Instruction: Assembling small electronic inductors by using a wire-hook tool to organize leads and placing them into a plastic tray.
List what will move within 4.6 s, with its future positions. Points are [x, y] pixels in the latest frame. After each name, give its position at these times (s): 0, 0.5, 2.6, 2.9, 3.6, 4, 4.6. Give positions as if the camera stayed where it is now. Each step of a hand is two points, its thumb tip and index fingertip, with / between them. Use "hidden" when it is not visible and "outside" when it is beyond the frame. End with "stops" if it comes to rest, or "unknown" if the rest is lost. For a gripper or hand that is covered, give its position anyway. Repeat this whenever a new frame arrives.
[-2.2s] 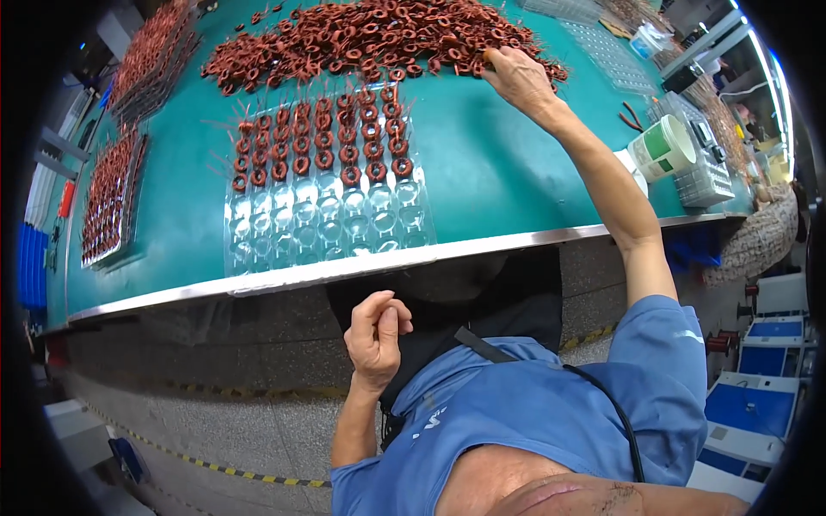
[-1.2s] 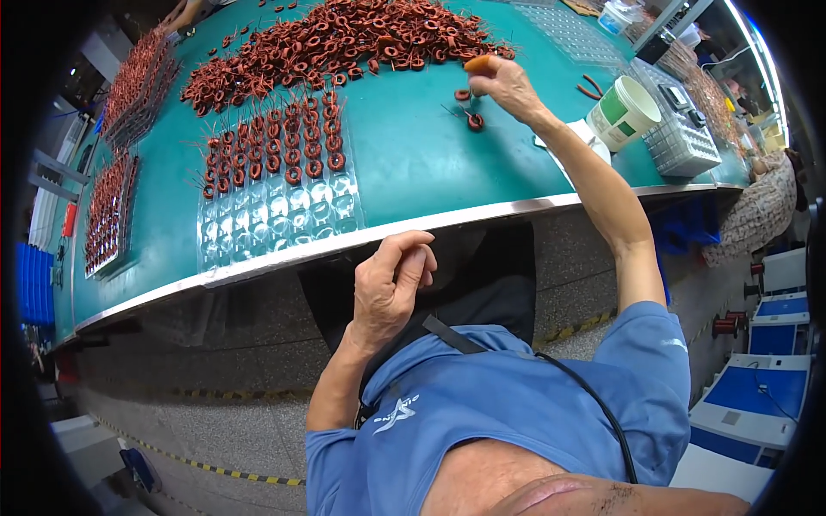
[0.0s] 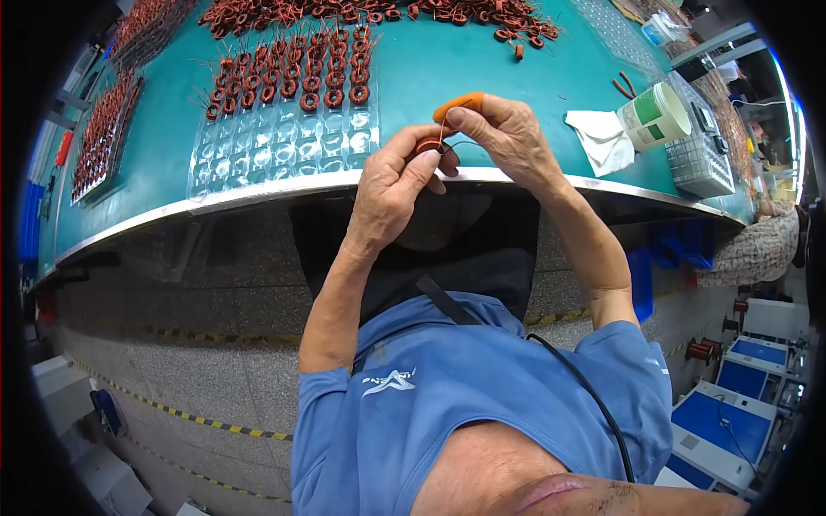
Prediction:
copper-wound ring inductor: [429, 148] [418, 136] [410, 172] [400, 175] [405, 194] [418, 200] [411, 207]
left hand: [433, 148]/[446, 133] [437, 144]/[431, 117] [433, 180]/[426, 156] [423, 183]/[419, 157] [419, 195]/[421, 183] [433, 203]/[427, 183] [427, 208]/[421, 197]
right hand: [454, 114]/[446, 110] [455, 141]/[466, 134] [461, 164]/[470, 172] [461, 142]/[450, 141] [448, 154]/[444, 148] [451, 154]/[453, 141] [495, 157]/[469, 163]

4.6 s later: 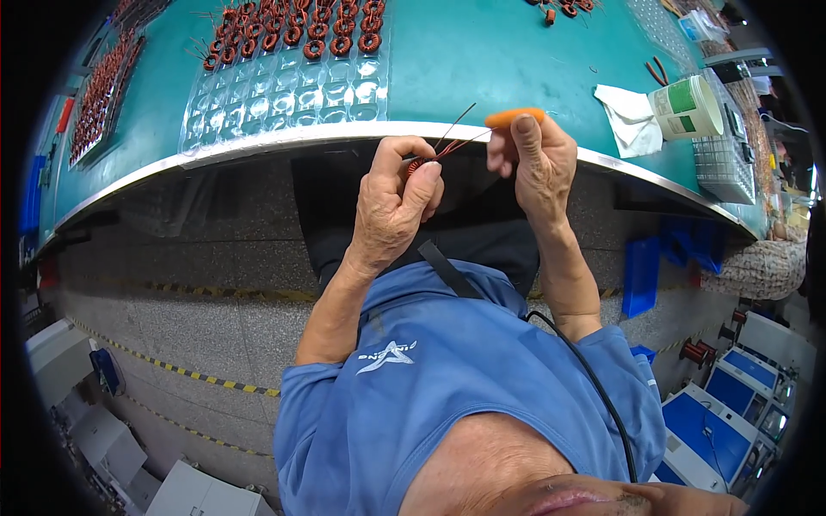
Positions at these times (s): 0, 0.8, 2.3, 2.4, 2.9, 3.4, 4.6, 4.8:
copper-wound ring inductor: [417, 166] [422, 160] [397, 138] [397, 137] [402, 147] [322, 107] hidden hidden
left hand: [435, 168]/[430, 156] [414, 179]/[425, 168] [402, 139]/[406, 125] [404, 141]/[407, 126] [416, 159]/[411, 133] [321, 122]/[306, 98] [272, 125]/[272, 106] [305, 114]/[307, 91]
right hand: [516, 119]/[486, 124] [445, 145]/[442, 157] [461, 131]/[467, 97] [443, 139]/[459, 92] [425, 122]/[431, 95] [344, 81]/[343, 60] [558, 11]/[565, 9] [567, 2]/outside

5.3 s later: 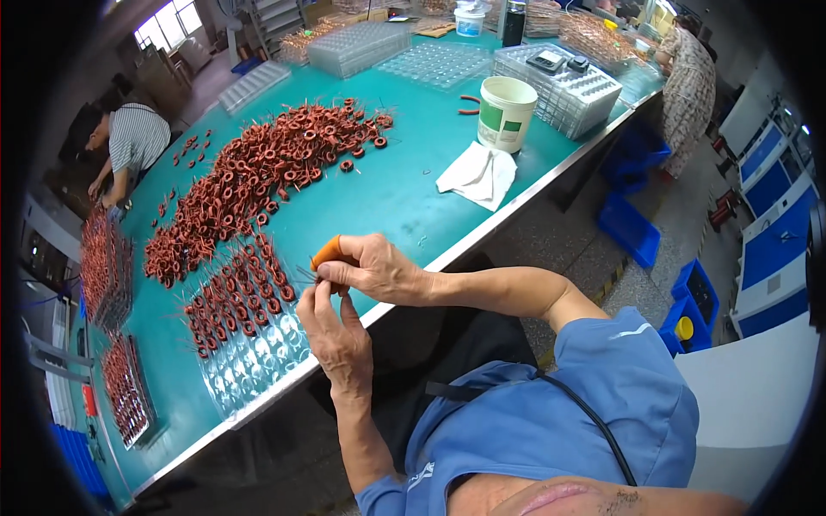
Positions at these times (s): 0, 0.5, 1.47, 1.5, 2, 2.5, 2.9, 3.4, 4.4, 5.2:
copper-wound ring inductor: [333, 284] [315, 299] [332, 311] [330, 312] [320, 310] [345, 314] [348, 315] [362, 317] [347, 324] [340, 301]
left hand: [347, 295]/[322, 276] [315, 306]/[311, 293] [347, 311]/[331, 294] [345, 312]/[329, 295] [330, 312]/[321, 288] [354, 316]/[342, 301] [330, 314]/[359, 316] [362, 318]/[359, 306] [350, 327]/[350, 308] [348, 313]/[344, 292]
right hand: [322, 266]/[316, 267] [340, 262]/[338, 241] [341, 293]/[344, 285] [338, 291]/[341, 285] [346, 291]/[335, 297] [359, 288]/[363, 300] [359, 299]/[357, 296] [363, 301]/[364, 299] [351, 304]/[360, 312] [349, 284]/[352, 285]

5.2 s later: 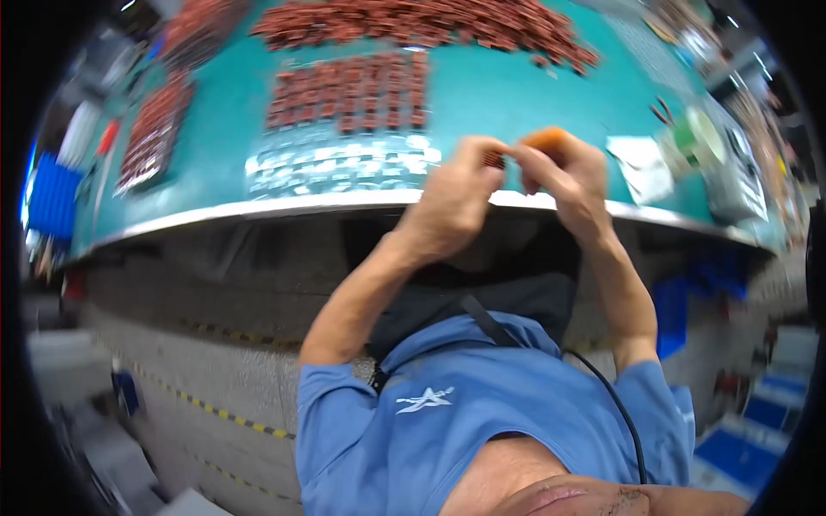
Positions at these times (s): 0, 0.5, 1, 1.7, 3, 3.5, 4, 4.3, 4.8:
copper-wound ring inductor: [493, 159] [475, 170] [375, 102] [318, 104] hidden hidden hidden hidden hidden
copper-wound ring inductor: [539, 61] [539, 61] [539, 61] [539, 61] [461, 169] [466, 146] [425, 148] [437, 160] [437, 175]
left hand: [495, 175]/[503, 155] [481, 172]/[482, 157] [371, 201]/[367, 180] [399, 205]/[376, 174] [457, 161]/[476, 161] [441, 140]/[464, 148] [444, 154]/[447, 130] [462, 169]/[460, 145] [456, 169]/[467, 165]
right hand: [523, 151]/[518, 155] [494, 151]/[493, 138] [381, 88]/[383, 80] [327, 111]/[333, 94] [490, 154]/[482, 142] [505, 132]/[488, 132] [476, 146]/[461, 147] [500, 140]/[479, 156] [488, 147]/[471, 158]

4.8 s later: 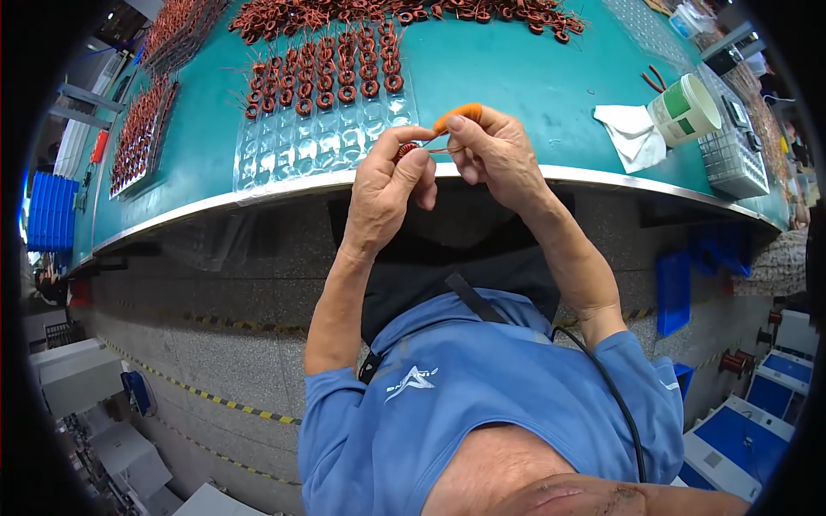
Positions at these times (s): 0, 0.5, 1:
copper-wound ring inductor: [408, 152] [424, 151] hidden
left hand: [420, 145]/[433, 140] [434, 150]/[428, 139] [422, 178]/[418, 146]
right hand: [452, 119]/[438, 131] [455, 127]/[445, 145] [436, 138]/[450, 148]

